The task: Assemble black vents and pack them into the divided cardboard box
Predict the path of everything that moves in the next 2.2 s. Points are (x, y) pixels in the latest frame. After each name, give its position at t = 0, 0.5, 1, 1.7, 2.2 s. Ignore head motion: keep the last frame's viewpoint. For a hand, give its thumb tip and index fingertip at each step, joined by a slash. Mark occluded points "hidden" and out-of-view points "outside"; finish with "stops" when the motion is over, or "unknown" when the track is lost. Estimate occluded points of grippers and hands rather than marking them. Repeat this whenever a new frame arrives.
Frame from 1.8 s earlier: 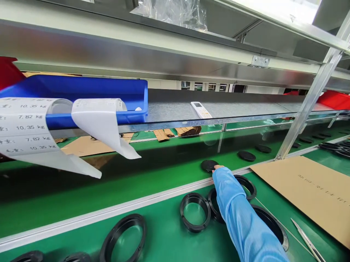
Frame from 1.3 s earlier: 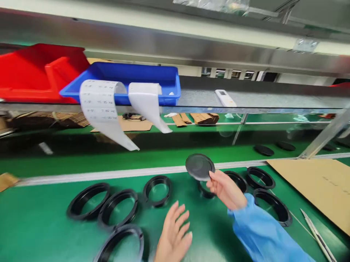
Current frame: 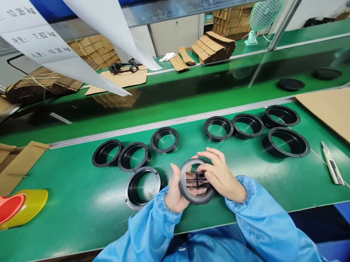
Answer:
right hand: (206, 173)/(197, 172) (215, 167)/(204, 170) (214, 168)/(204, 170) (205, 181)/(194, 166) (190, 215)/(183, 170)

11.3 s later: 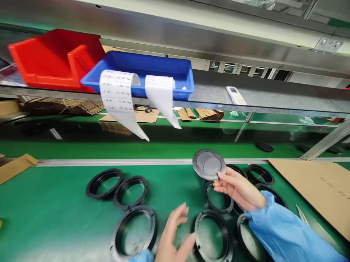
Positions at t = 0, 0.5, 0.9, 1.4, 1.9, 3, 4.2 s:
round black louvered vent: (209, 164) (170, 229) (167, 229) outside (180, 236) (179, 238) outside
right hand: (216, 173)/(218, 173) outside/(178, 261) (196, 236)/(193, 226) (191, 234)/(182, 225) (195, 232)/(184, 220) (208, 224)/(188, 225) outside/(170, 236)

